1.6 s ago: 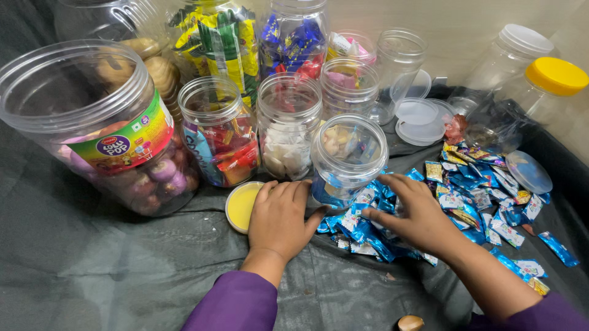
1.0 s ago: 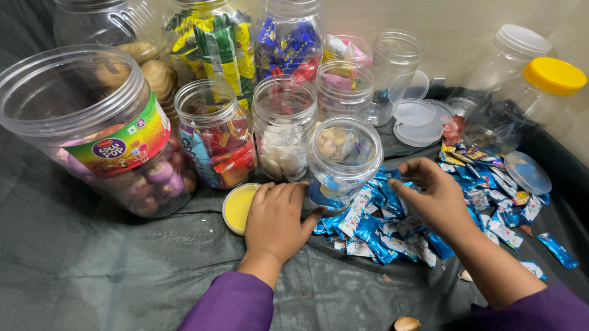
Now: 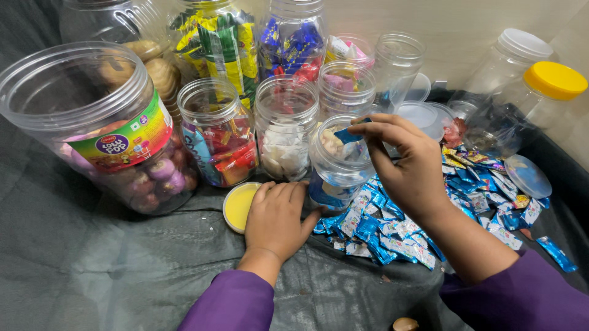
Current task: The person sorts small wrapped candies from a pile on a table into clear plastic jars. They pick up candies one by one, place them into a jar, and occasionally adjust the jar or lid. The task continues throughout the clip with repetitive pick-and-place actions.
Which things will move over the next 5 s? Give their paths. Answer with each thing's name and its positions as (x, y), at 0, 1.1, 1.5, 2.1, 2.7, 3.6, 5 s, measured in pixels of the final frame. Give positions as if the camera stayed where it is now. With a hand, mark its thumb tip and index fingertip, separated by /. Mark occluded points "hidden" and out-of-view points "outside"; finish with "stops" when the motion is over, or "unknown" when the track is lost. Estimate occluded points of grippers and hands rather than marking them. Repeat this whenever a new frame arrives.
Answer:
blue and white wrapped candy: (354, 212) (354, 212) (378, 187) (361, 110) (242, 200) hidden hidden
left hand: (321, 209)/(305, 184) (323, 210)/(305, 184) (322, 208)/(305, 185) (325, 211)/(307, 186) (326, 209)/(307, 185) (263, 217)/(260, 191) (379, 116)/(372, 108)
right hand: (368, 139)/(355, 128) (367, 213)/(373, 181) (383, 194)/(388, 181) (384, 122)/(390, 93) (347, 161)/(332, 140) (326, 192)/(325, 151) (339, 194)/(392, 110)

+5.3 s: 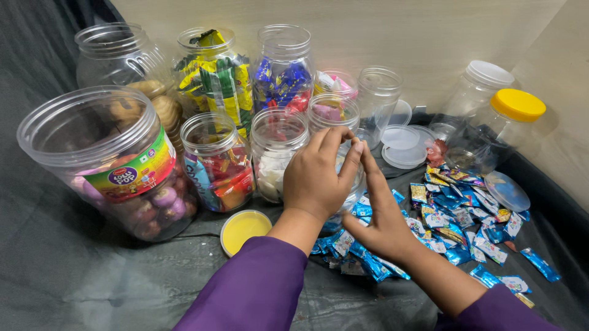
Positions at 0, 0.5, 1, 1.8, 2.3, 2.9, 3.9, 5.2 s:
blue wrapped candy: hidden (363, 211) (376, 180) (341, 159) hidden hidden hidden hidden
right hand: (347, 216)/(366, 149) (355, 219)/(354, 203) (378, 173)/(375, 162) (346, 166)/(346, 149) (370, 156)/(382, 149) (365, 224)/(364, 199) (369, 200)/(370, 194) (350, 189)/(338, 168)

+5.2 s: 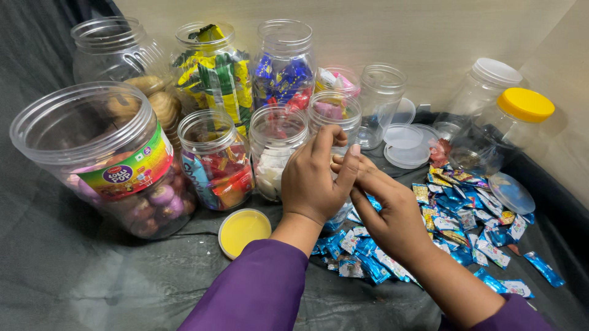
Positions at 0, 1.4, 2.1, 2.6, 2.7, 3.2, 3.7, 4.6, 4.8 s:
blue wrapped candy: hidden (383, 186) (338, 163) hidden hidden hidden hidden hidden hidden
blue wrapped candy: hidden hidden hidden hidden hidden hidden (378, 215) (385, 151) (365, 151)
left hand: (358, 148)/(341, 138) (355, 148)/(344, 143) (357, 146)/(343, 146) stops
right hand: (351, 190)/(339, 168) (380, 188)/(383, 174) (347, 175)/(345, 147) (351, 175)/(352, 150) (360, 180)/(365, 150) (350, 241)/(354, 211) (367, 218)/(362, 204) (391, 154)/(394, 144) (363, 157)/(368, 143)

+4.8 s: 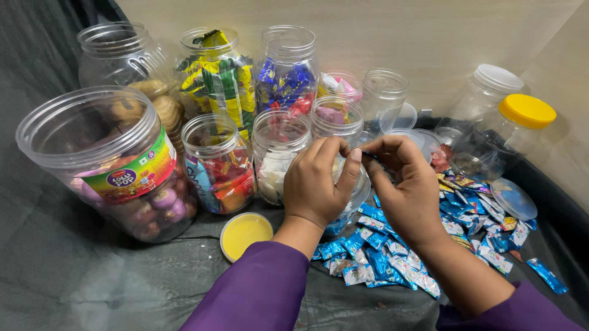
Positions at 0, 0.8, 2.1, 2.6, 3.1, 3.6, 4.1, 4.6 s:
blue wrapped candy: hidden hidden (374, 226) (374, 196) (383, 186) (338, 169) hidden hidden
right hand: (365, 161)/(370, 148) (352, 185)/(358, 170) (372, 232)/(362, 215) (375, 192)/(377, 183) (378, 177)/(386, 171) (357, 183)/(356, 166) (370, 193)/(371, 169) (365, 238)/(360, 210)

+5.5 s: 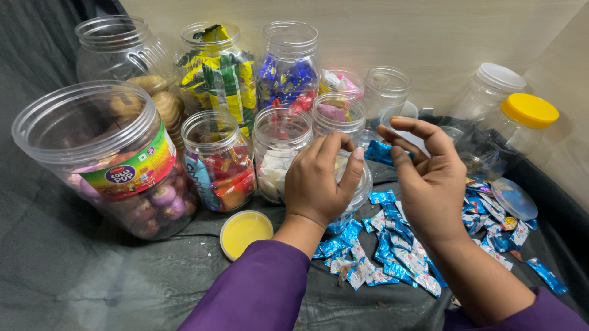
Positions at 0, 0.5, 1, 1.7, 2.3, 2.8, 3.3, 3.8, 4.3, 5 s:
blue wrapped candy: (379, 153) (350, 154) hidden hidden hidden hidden hidden hidden hidden hidden
blue wrapped candy: hidden hidden hidden hidden (382, 191) (342, 175) (342, 171) hidden hidden hidden
blue wrapped candy: hidden hidden hidden hidden hidden hidden hidden hidden (364, 221) (394, 163)
right hand: (395, 150)/(398, 125) (364, 161)/(368, 127) (363, 165)/(362, 152) (362, 244)/(360, 207) (391, 181)/(388, 167) (361, 164)/(361, 146) (360, 155)/(356, 147) (376, 179)/(381, 149) (362, 230)/(364, 207) (399, 157)/(389, 142)

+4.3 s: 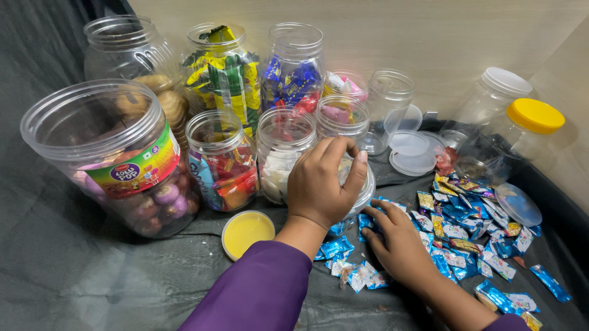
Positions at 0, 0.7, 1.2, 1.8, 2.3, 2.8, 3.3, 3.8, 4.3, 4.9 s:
blue wrapped candy: (366, 223) (397, 166) (353, 152) hidden hidden hidden hidden hidden hidden hidden
blue wrapped candy: hidden hidden hidden hidden hidden (374, 222) (387, 200) (359, 155) hidden hidden
left hand: (363, 154)/(353, 154) (362, 155)/(353, 157) (363, 154)/(350, 146) (363, 158)/(351, 141) (361, 157)/(353, 159) (361, 157)/(354, 159) (361, 158)/(354, 160) (364, 155)/(352, 147) (364, 155)/(353, 154) (362, 155)/(355, 158)
right hand: (364, 232)/(366, 209) (402, 160)/(393, 145) (359, 169)/(366, 146) (351, 173)/(348, 148) (349, 228)/(373, 186) (369, 229)/(367, 211) (384, 200)/(388, 191) (358, 169)/(361, 154) (349, 182)/(351, 163) (348, 220)/(349, 184)

